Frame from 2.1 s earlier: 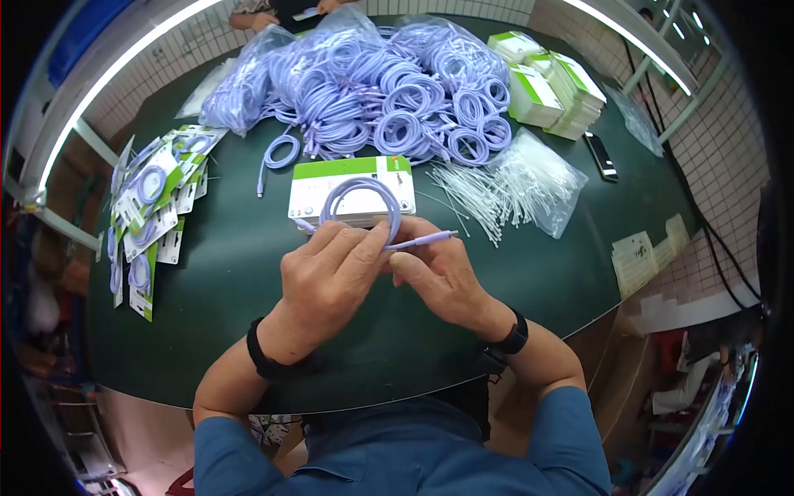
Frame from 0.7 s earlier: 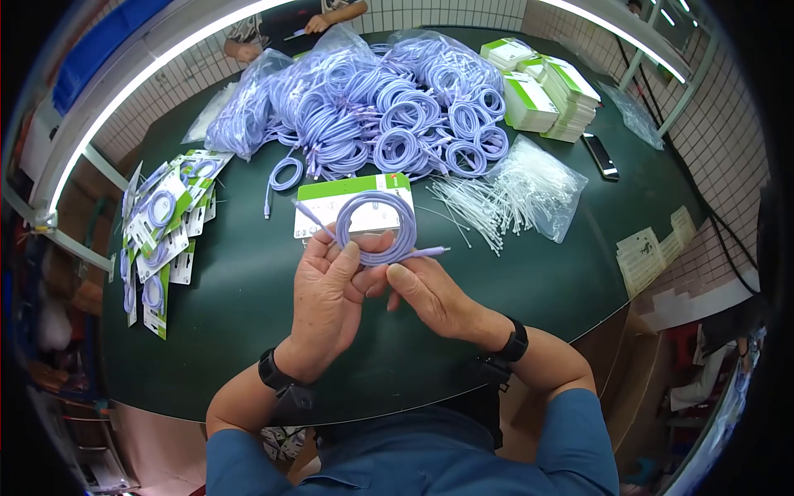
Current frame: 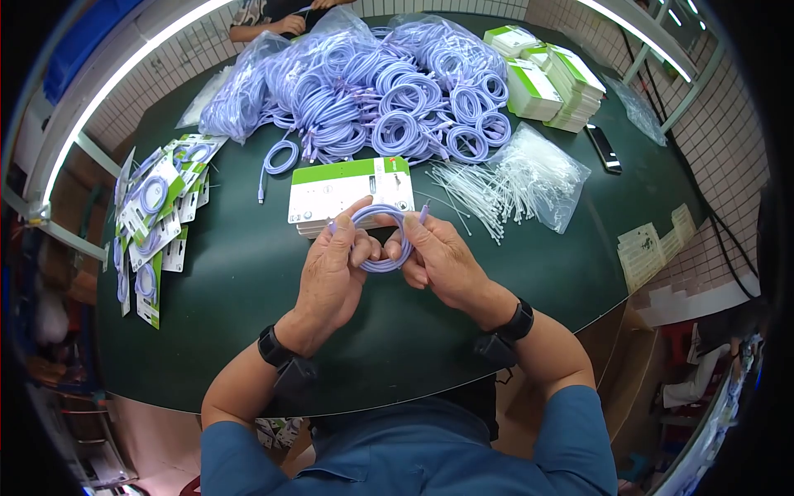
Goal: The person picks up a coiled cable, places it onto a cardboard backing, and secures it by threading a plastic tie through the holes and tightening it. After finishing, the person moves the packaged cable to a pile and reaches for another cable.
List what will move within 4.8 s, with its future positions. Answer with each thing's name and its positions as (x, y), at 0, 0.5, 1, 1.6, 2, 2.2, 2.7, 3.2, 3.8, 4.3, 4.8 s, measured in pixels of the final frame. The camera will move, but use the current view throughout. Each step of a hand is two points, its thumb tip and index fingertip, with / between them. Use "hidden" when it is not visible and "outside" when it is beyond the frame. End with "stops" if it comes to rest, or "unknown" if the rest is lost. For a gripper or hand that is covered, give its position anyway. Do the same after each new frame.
coiled purple cable: (380, 238) (379, 262) (375, 280) (371, 283) (374, 287) (373, 288) (382, 231) (385, 218) (373, 236) (382, 244) (379, 237)
left hand: (345, 214)/(372, 201) (348, 216)/(378, 215) (363, 236)/(378, 239) (357, 283)/(370, 258) (358, 285)/(364, 273) (358, 285)/(366, 272) (372, 239)/(339, 161) (423, 282)/(431, 218) (390, 281)/(392, 268) (374, 300)/(388, 292) (379, 290)/(388, 282)
right hand: (411, 214)/(378, 224) (393, 240)/(395, 273) (383, 269)/(390, 294) (381, 283)/(393, 297) (385, 292)/(393, 299) (385, 292)/(394, 298) (401, 241)/(397, 264) (408, 232)/(400, 228) (403, 259)/(394, 215) (400, 294)/(384, 264) (403, 286)/(402, 276)

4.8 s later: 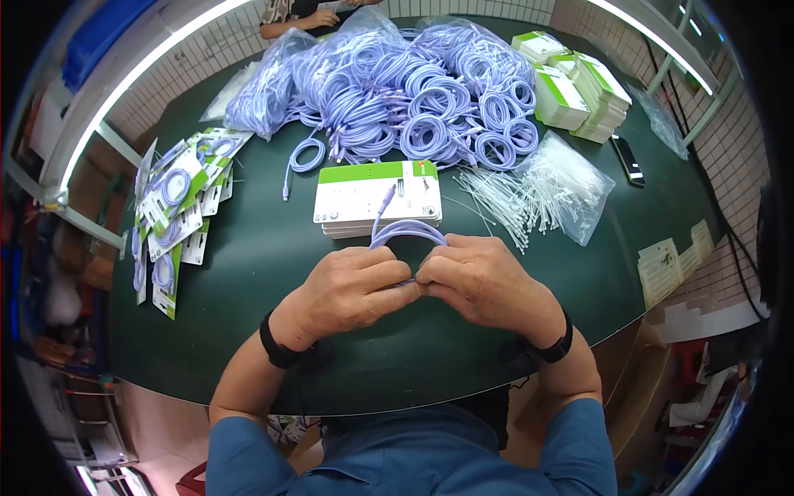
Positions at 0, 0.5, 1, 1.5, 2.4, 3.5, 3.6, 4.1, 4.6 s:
coiled purple cable: (407, 242) (408, 231) (444, 197) (455, 184) (404, 225) (389, 253) (392, 247) (390, 244) (384, 250)
green and white backing card: (377, 192) (377, 192) (377, 192) (386, 190) (412, 274) (403, 261) (404, 254) (393, 251) (391, 260)
left hand: (404, 295)/(414, 288) (400, 283)/(410, 278) (383, 220)/(379, 167) (376, 228)/(383, 163) (396, 285)/(389, 278) (389, 288)/(401, 262) (393, 284)/(404, 253) (396, 265)/(391, 221) (377, 249)/(382, 223)
right hand: (428, 293)/(428, 282) (425, 284)/(432, 279) (450, 242)/(459, 225) (458, 228)/(462, 215) (414, 263)/(412, 250) (412, 295)/(403, 279) (411, 289)/(406, 272) (402, 289)/(400, 272) (401, 300)/(394, 282)

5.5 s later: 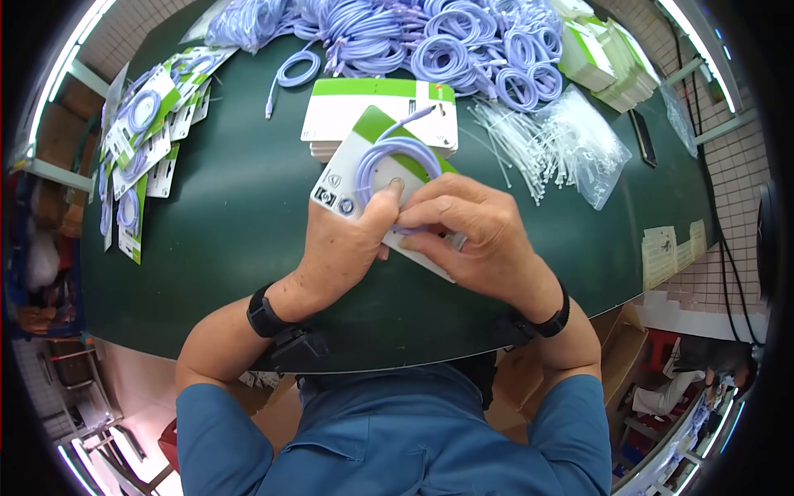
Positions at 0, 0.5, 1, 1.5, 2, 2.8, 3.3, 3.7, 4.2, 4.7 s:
coiled purple cable: (398, 181) (378, 164) (362, 155) (366, 165) (402, 216) (502, 320) (497, 317) (505, 341) (517, 380) (516, 375)
green and white backing card: (395, 192) (387, 164) (387, 171) (388, 177) (415, 215) (445, 297) (442, 291) (442, 303) (443, 328) (441, 328)
white plastic zip tie: hidden hidden hidden (504, 131) (527, 122) (489, 174) (493, 167) (500, 187) (512, 275) (485, 276)
left hand: (396, 185)/(396, 161) (375, 165)/(372, 148) (357, 160)/(356, 146) (361, 166)/(353, 143) (388, 207)/(389, 180) (415, 298)/(455, 273) (415, 293)/(448, 275) (409, 306)/(445, 285) (414, 331)/(453, 316) (412, 327)/(452, 311)
right hand: (409, 240)/(403, 218) (481, 154)/(486, 138) (479, 156)/(488, 157) (508, 134)/(507, 127) (531, 118)/(522, 102) (489, 173)/(480, 164) (483, 175)/(480, 159) (485, 197)/(489, 191) (468, 281)/(482, 263) (448, 286)/(461, 268)

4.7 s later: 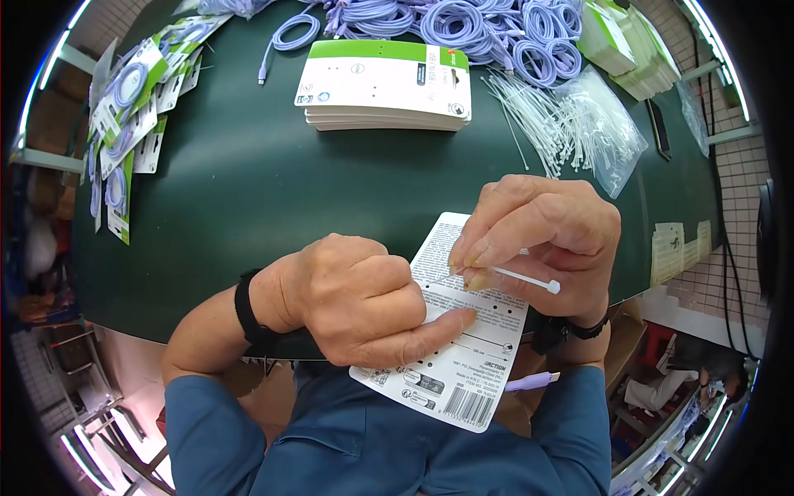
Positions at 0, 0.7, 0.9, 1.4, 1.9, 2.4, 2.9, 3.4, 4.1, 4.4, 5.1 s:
coiled purple cable: (528, 382) (535, 369) (538, 370) (441, 229) (439, 78) (452, 95) (444, 96) (454, 97) (459, 88) (451, 83) (446, 78)
green and white backing card: (449, 325) (452, 332) (453, 334) (434, 201) (458, 76) (457, 87) (448, 89) (458, 93) (462, 86) (454, 82) (448, 76)
white plastic zip tie: (506, 273) (460, 284) (465, 274) (441, 159) (441, 182) (442, 197) (444, 190) (451, 184) (438, 185) (435, 189) (439, 202)
left hand: (415, 321)/(462, 308) (425, 315)/(462, 298) (434, 310)/(470, 294) (433, 242)/(449, 205) (431, 75)/(424, 64) (444, 112)/(441, 92) (438, 116)/(438, 98) (443, 121)/(436, 90) (439, 104)/(425, 66) (427, 105)/(404, 54) (426, 94)/(421, 60)
right hand: (461, 281)/(479, 263) (452, 294)/(454, 285) (454, 293)/(457, 277) (577, 165)/(609, 144) (456, 181)/(447, 170) (445, 181)/(444, 179) (451, 156)/(454, 149) (455, 161)/(459, 155) (449, 165)/(449, 156) (443, 178)/(445, 173) (426, 212)/(446, 216)

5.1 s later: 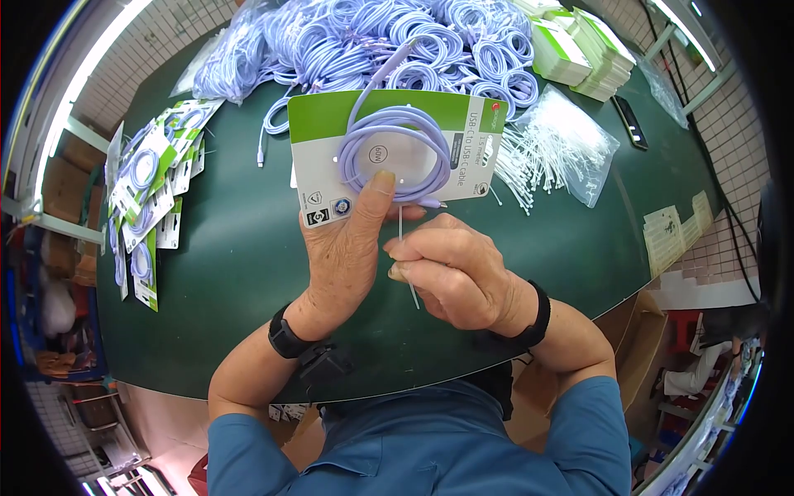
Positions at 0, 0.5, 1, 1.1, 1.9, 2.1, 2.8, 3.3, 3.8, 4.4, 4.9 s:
coiled purple cable: (395, 155) (399, 159) (417, 172) (419, 175) (418, 184) (418, 181) (410, 175) (413, 178) (420, 178) stops
green and white backing card: (396, 153) (403, 155) (423, 171) (427, 174) (423, 178) (419, 172) (408, 163) (407, 167) (418, 170) stops
white plastic zip tie: (403, 254) (405, 254) (453, 184) (449, 181) (430, 213) (424, 240) (426, 249) (426, 245) (420, 237) stops
left hand: (379, 174)/(375, 143) (383, 177)/(383, 146) (406, 190)/(406, 165) (409, 192)/(411, 166) (412, 198)/(412, 177) (405, 200)/(399, 169) (399, 192)/(392, 161) (401, 196)/(396, 166) (409, 205)/(411, 185) stops
right hand: (398, 263)/(406, 264) (399, 261)/(407, 265) (439, 199)/(461, 185) (436, 195)/(451, 186) (444, 203)/(430, 191) (442, 244)/(424, 237) (442, 241)/(435, 243) (436, 237)/(434, 234) (434, 219)/(426, 217) (430, 221)/(424, 215) (428, 224)/(428, 214)

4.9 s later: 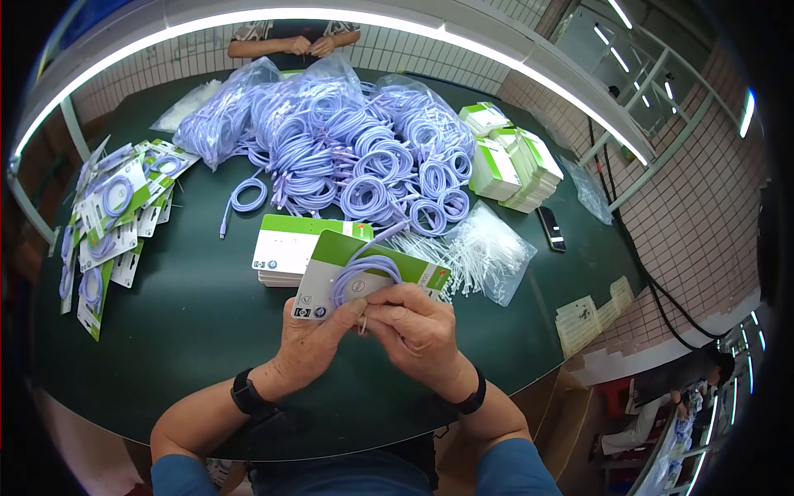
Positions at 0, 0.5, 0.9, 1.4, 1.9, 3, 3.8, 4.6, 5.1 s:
coiled purple cable: (367, 284) (373, 289) (383, 305) (389, 313) (390, 314) (361, 310) (338, 332) (348, 326) (351, 325)
green and white backing card: (370, 278) (379, 284) (392, 301) (397, 308) (392, 309) (379, 310) (351, 329) (349, 310) (351, 309)
white plastic zip tie: (362, 325) (368, 330) (371, 344) (375, 349) (383, 343) hidden hidden (363, 297) (337, 296)
left hand: (356, 301)/(362, 289) (361, 298)/(365, 271) (372, 316)/(374, 283) (378, 324)/(381, 293) (379, 324)/(378, 294) (367, 324)/(362, 281) (317, 334)/(304, 281) (326, 323)/(344, 295) (330, 325)/(336, 314)
right hand: (368, 317)/(370, 310) (460, 242)/(458, 234) (411, 309)/(376, 302) (418, 317)/(388, 304) (390, 323)/(375, 288) (394, 282)/(394, 288) (369, 327)/(368, 311) (365, 321)/(370, 313) (361, 319)/(363, 310)

